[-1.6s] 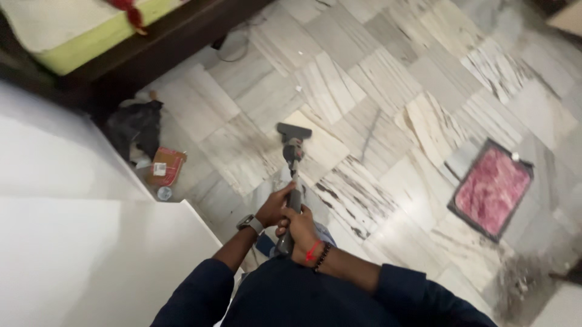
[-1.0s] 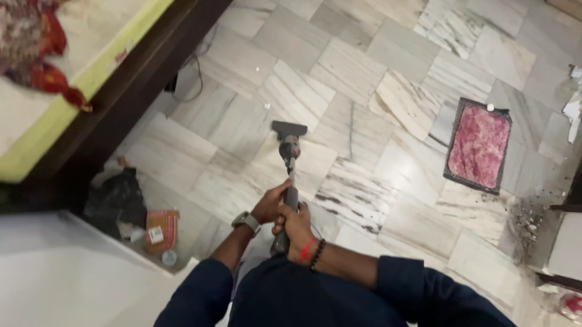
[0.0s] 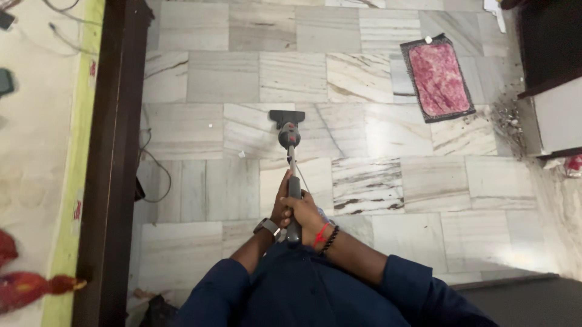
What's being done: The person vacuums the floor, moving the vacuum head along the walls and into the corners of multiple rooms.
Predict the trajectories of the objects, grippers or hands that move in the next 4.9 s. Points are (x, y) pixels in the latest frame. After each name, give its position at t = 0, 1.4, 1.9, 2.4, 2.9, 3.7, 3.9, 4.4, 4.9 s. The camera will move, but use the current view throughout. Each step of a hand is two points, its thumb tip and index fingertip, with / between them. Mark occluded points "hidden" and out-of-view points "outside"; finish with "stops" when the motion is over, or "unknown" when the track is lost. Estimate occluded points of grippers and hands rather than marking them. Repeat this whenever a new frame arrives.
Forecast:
gray stick vacuum cleaner: (291, 156) (290, 6) outside outside outside outside outside outside outside
left hand: (295, 195)/(290, 173) (299, 55)/(292, 42) (305, 11)/outside outside outside outside outside outside outside
right hand: (281, 198)/(289, 192) (284, 21)/(291, 28) outside outside outside outside outside outside outside

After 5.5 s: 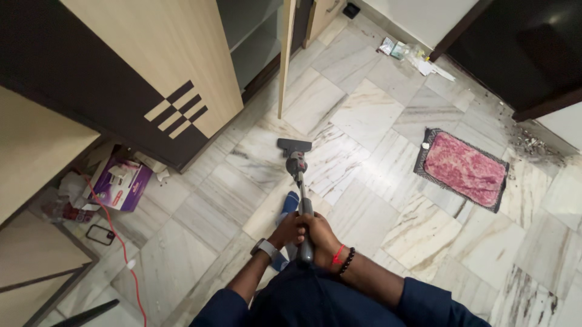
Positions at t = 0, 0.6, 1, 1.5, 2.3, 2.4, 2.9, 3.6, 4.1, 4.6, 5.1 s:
gray stick vacuum cleaner: (299, 182) (307, 117) (312, 95) (304, 72) (297, 59) (296, 57) (294, 54) (298, 48) (292, 44) (299, 49) (310, 49)
light wood wardrobe door with lock: (287, 53) (287, 53) outside outside outside outside outside outside outside outside outside
left hand: (304, 214)/(308, 217) (304, 107)/(302, 90) (293, 18)/outside (267, 12)/outside (222, 6)/outside (219, 3)/outside outside outside outside (225, 14)/outside (309, 69)/(317, 89)
right hand: (298, 220)/(300, 218) (299, 149)/(304, 148) (309, 123)/(310, 125) (296, 97)/(299, 100) (287, 84)/(289, 87) (287, 83)/(289, 86) (284, 79)/(287, 82) (289, 78)/(290, 81) (279, 72)/(281, 74) (295, 78)/(294, 79) (297, 41)/(302, 44)

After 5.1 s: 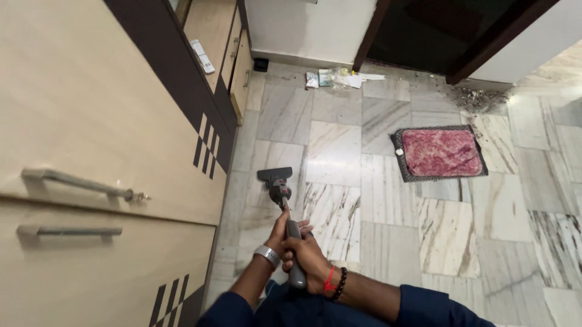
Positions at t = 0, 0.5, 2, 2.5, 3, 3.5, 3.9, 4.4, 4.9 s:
gray stick vacuum cleaner: (285, 205) (293, 163) (287, 48) (295, 36) (310, 52) (325, 89) (337, 78) (361, 78) (354, 85)
left hand: (287, 208)/(305, 219) (299, 180)/(300, 188) (289, 68)/(299, 78) (298, 56)/(301, 68) (307, 77)/(307, 88) (316, 117)/(313, 126) (329, 99)/(321, 110) (351, 104)/(347, 110) (343, 110)/(337, 118)
right hand: (284, 241)/(288, 237) (288, 194)/(291, 190) (284, 57)/(285, 59) (296, 46)/(296, 47) (297, 56)/(299, 58) (298, 86)/(302, 89) (313, 77)/(318, 82) (344, 72)/(344, 74) (331, 74)/(332, 78)

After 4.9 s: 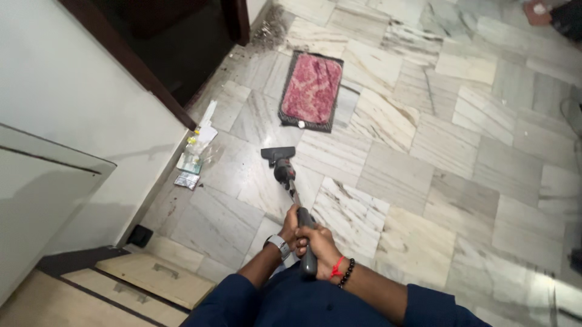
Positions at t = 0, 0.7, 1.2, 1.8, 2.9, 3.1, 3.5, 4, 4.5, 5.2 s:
gray stick vacuum cleaner: (291, 188) (347, 204) (379, 164) (410, 106) (452, 8) outside outside outside outside outside
left hand: (297, 199)/(305, 210) (340, 218)/(342, 231) (371, 183)/(374, 196) (400, 132)/(405, 144) (446, 41)/(455, 51) (451, 28)/(462, 37) outside/(454, 2) outside outside outside
right hand: (298, 230)/(299, 227) (334, 242)/(339, 239) (381, 196)/(382, 193) (421, 132)/(422, 129) (487, 15)/(483, 15) outside outside outside outside outside

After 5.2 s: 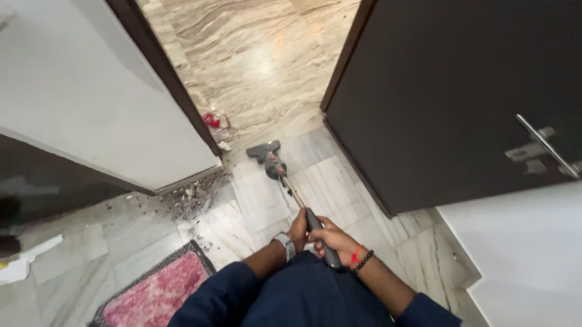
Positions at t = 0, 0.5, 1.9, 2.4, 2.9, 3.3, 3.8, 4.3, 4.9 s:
gray stick vacuum cleaner: (286, 183) (277, 126) (246, 16) outside outside outside outside outside outside
left hand: (303, 203)/(318, 212) (299, 147)/(302, 155) (265, 38)/(267, 46) outside/(259, 6) outside outside outside outside outside
right hand: (311, 236)/(311, 217) (291, 160)/(293, 156) (255, 35)/(258, 34) outside outside outside outside outside outside

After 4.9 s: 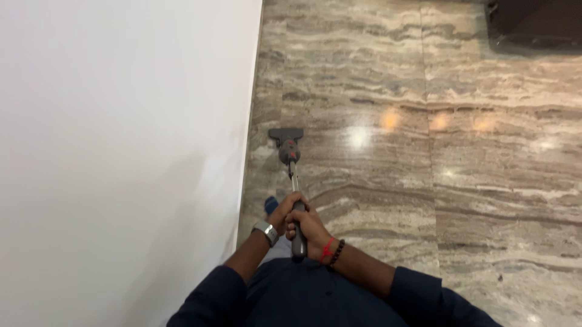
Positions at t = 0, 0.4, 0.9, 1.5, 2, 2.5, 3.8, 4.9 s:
gray stick vacuum cleaner: (292, 170) (280, 107) (286, 50) outside outside outside outside outside
left hand: (304, 198)/(306, 210) (294, 139)/(292, 151) (299, 71)/(301, 83) (307, 18)/(309, 29) outside outside outside outside
right hand: (289, 217)/(292, 206) (276, 147)/(280, 140) (285, 78)/(289, 75) (295, 20)/(297, 23) outside outside outside outside

